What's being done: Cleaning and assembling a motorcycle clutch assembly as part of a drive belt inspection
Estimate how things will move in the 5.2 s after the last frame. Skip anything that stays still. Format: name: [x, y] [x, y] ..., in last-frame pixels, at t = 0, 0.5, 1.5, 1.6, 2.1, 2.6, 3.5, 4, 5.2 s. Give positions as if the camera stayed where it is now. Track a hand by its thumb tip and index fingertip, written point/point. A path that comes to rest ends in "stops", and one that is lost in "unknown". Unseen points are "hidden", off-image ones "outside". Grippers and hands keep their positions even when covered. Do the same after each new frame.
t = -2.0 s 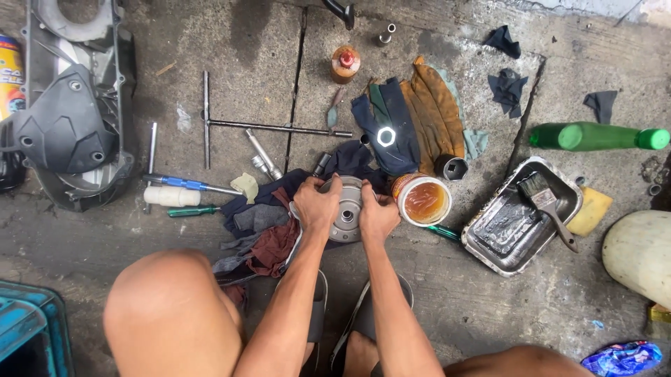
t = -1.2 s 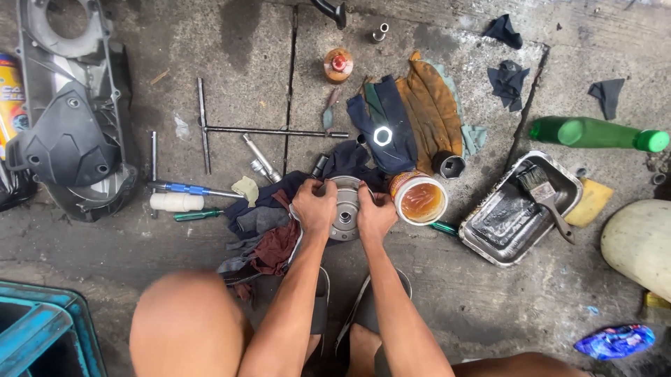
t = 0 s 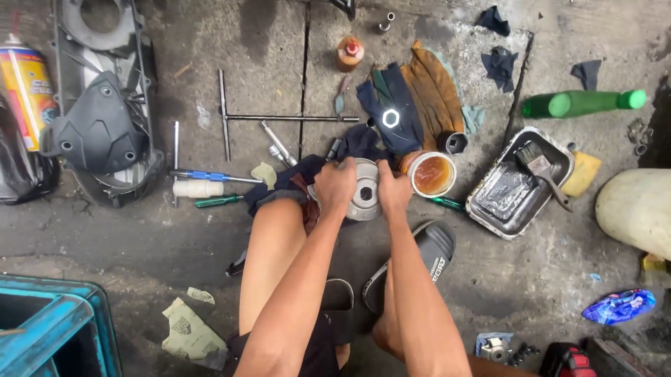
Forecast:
left hand: [350, 160]/[344, 169] [362, 155]/[340, 166] [347, 161]/[338, 170] [348, 160]/[339, 168] [345, 161]/[339, 167] [345, 160]/[339, 167] [356, 162]/[341, 163] [344, 167]/[334, 170] [327, 160]/[330, 164]

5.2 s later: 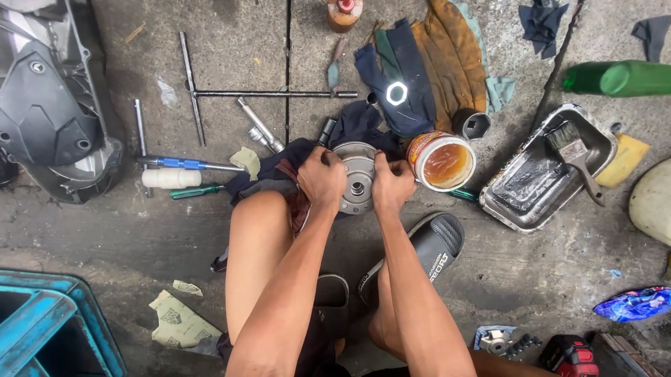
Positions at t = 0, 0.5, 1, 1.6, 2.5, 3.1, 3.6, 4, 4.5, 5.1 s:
large silver hex nut: [396, 93] [396, 93] [396, 93] [396, 93] [396, 93] [390, 98] [374, 142] [361, 180] [357, 192] [349, 194]
left hand: [328, 154]/[332, 155] [325, 147]/[328, 157] [324, 148]/[327, 158] [326, 152]/[326, 162] [359, 136]/[348, 155] [348, 140]/[343, 157] [349, 141]/[344, 157] [349, 142]/[346, 156] [347, 143]/[342, 157] [345, 147]/[341, 159]
right hand: [379, 152]/[384, 166] [379, 153]/[382, 169] [373, 149]/[376, 168] [379, 159]/[376, 169] [366, 145]/[368, 155] [378, 109]/[395, 89] [366, 156]/[385, 144] [352, 190]/[366, 172] [347, 202]/[361, 183] [341, 198]/[351, 184]

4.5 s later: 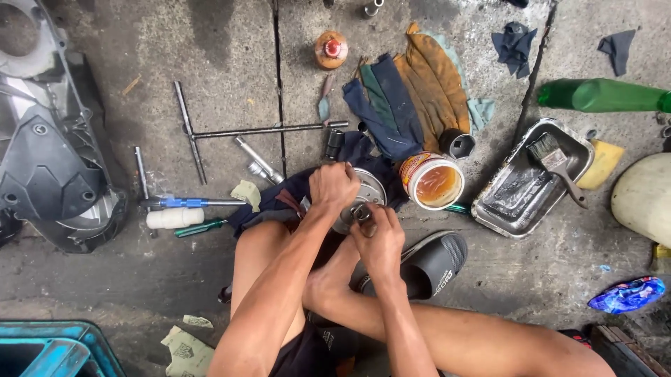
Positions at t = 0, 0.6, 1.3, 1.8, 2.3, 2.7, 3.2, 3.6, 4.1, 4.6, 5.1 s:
right hand: [354, 226]/[366, 206] [348, 223]/[357, 208] [346, 222]/[359, 208] [348, 226]/[356, 207] [345, 217]/[364, 215] [347, 222]/[355, 207] [347, 224]/[358, 205] [350, 227]/[356, 207] [349, 220]/[361, 208] [338, 233]/[354, 216] [346, 223]/[359, 203]

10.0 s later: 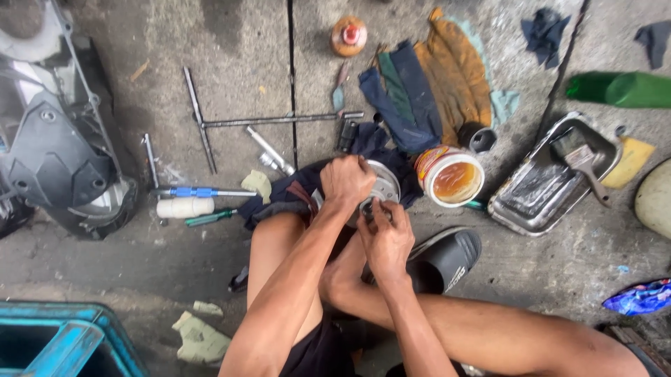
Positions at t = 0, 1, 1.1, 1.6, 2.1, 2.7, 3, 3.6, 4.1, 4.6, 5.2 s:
large silver hex nut: [368, 209] [368, 207] [368, 206] [368, 208] [370, 208] [390, 171] [391, 152] [390, 152] [389, 152] [369, 211] [368, 210]
left hand: [362, 162]/[357, 173] [362, 160]/[358, 172] [361, 160]/[358, 170] [361, 161]/[357, 172] [360, 160]/[356, 172] [361, 161]/[356, 173] [361, 158]/[356, 174] [357, 160]/[355, 174] [373, 150]/[364, 176] stops
right hand: [361, 216]/[372, 200] [363, 219]/[373, 202] [364, 217]/[372, 200] [360, 217]/[376, 201] [363, 216]/[378, 201] [379, 174]/[399, 171] [382, 154]/[398, 154] [382, 154]/[399, 154] [380, 154]/[397, 157] [358, 223]/[376, 205] [360, 218]/[375, 206]

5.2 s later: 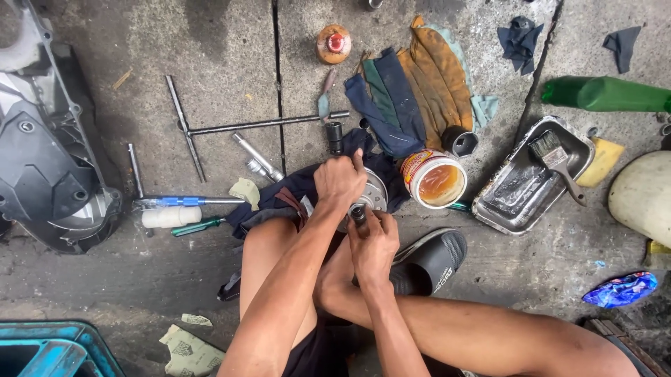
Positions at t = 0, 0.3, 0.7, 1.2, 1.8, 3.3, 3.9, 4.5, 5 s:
large silver hex nut: [358, 214] [359, 213] [357, 212] [369, 232] hidden [356, 209] stops
left hand: [360, 155]/[351, 176] [360, 154]/[352, 177] [359, 154]/[352, 177] [360, 156]/[352, 179] [361, 153]/[353, 177] [351, 153]/[345, 173] [374, 154]/[351, 170] [364, 154]/[351, 170] [364, 154]/[352, 170]
right hand: [350, 222]/[364, 209] [349, 216]/[365, 209] [347, 221]/[363, 205] [350, 222]/[366, 224] [360, 237]/[354, 234] [347, 216]/[362, 200] stops

